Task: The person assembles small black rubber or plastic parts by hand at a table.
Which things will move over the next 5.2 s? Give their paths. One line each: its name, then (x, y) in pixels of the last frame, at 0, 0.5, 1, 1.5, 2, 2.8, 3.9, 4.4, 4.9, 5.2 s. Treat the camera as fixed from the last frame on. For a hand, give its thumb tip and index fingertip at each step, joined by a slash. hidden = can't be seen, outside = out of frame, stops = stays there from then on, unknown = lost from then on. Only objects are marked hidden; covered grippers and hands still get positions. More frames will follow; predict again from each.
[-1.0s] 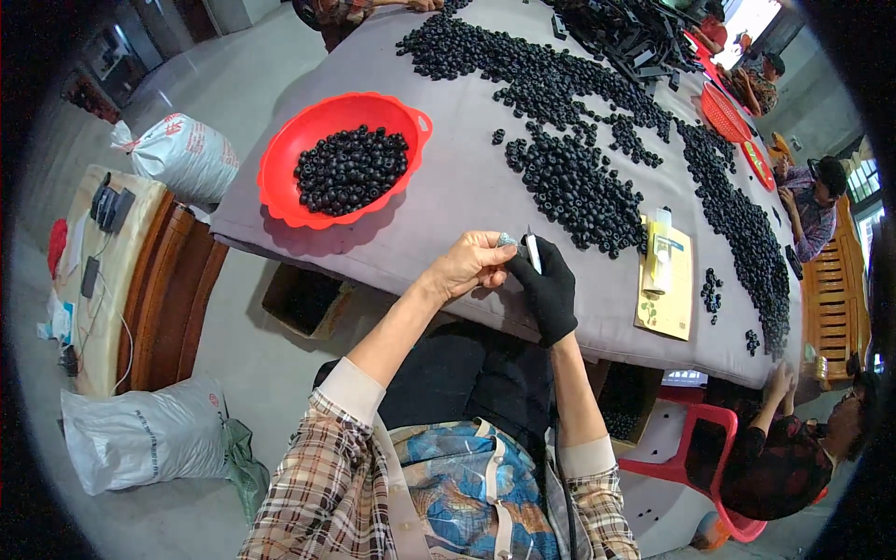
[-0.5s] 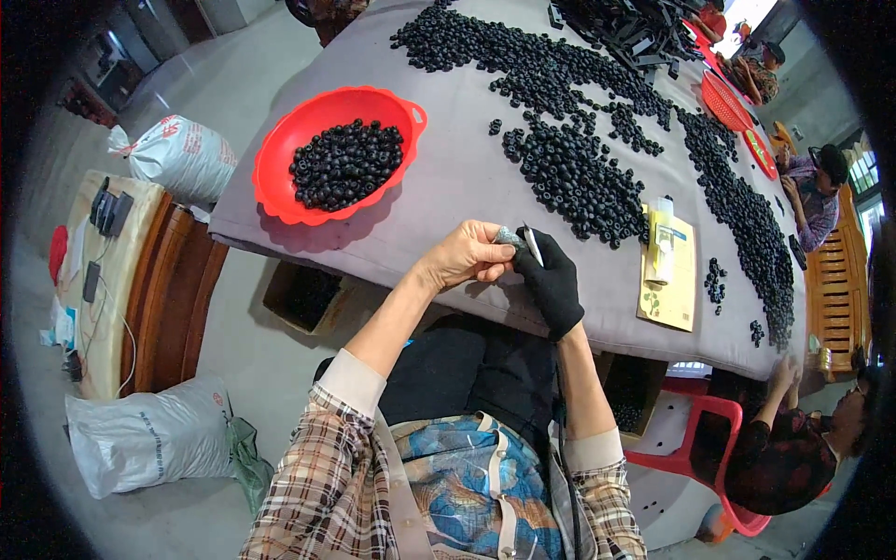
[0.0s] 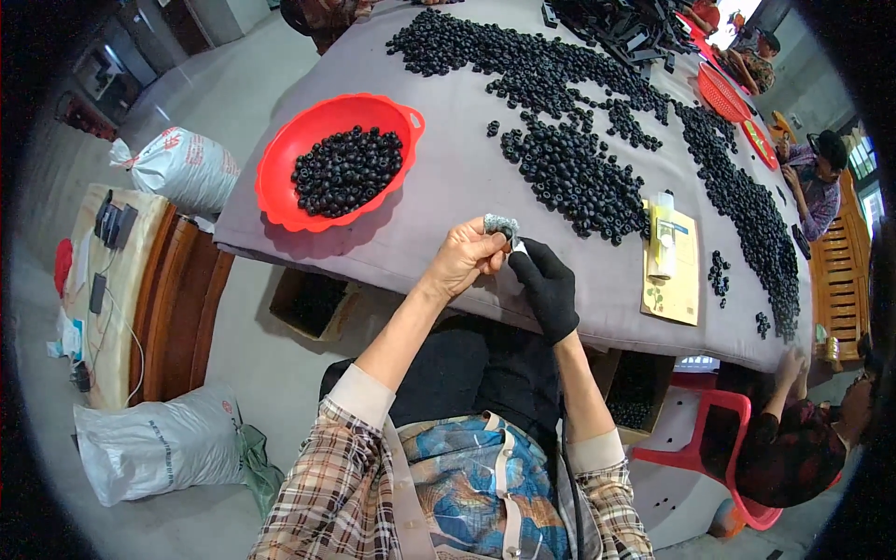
small white-handled knife: (518, 246) (514, 246) (512, 243) (510, 243) (512, 243) (515, 249) (530, 240) (558, 236) stops
small black plastic part: (507, 235) (506, 236) (505, 236) (504, 237) (505, 237) (505, 239) (395, 149) hidden hidden hidden
left hand: (505, 234)/(510, 236) (504, 235)/(510, 233) (503, 234)/(509, 236) (504, 236)/(510, 238) (505, 236)/(512, 240) (503, 238)/(514, 235) (408, 164)/(406, 141) (548, 208)/(546, 197) (546, 212)/(544, 205) (522, 220)/(525, 212)
right hand: (518, 256)/(517, 244) (512, 260)/(514, 242) (513, 259)/(512, 242) (512, 260)/(512, 243) (513, 258)/(511, 243) (515, 261)/(514, 248) (533, 250)/(529, 243) (557, 245)/(544, 243) stops

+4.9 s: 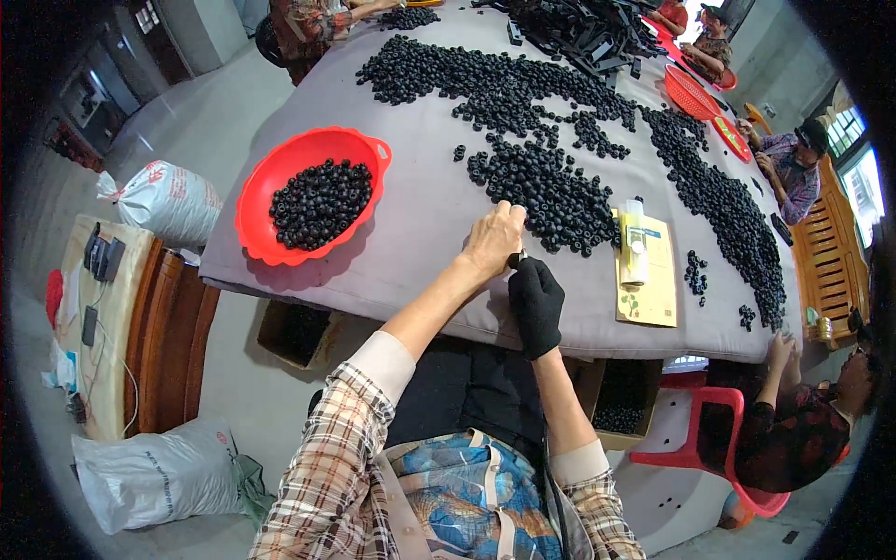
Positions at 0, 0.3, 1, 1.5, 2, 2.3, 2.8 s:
small white-handled knife: (524, 255) (522, 254) (509, 255) (510, 252) (508, 259) stops
small black plastic part: (515, 260) (513, 260) (490, 262) (492, 260) (487, 258) (489, 265) (489, 269)
left hand: (514, 230)/(512, 224) (491, 241)/(493, 232) (482, 262)/(492, 263) (481, 257)/(490, 266) (480, 255)/(491, 253) (482, 261)/(486, 263) (481, 267)/(485, 267)
right hand: (525, 261)/(512, 261) (523, 260)/(511, 260) (500, 260)/(502, 254) (496, 261)/(500, 251) (494, 262)/(498, 255) stops

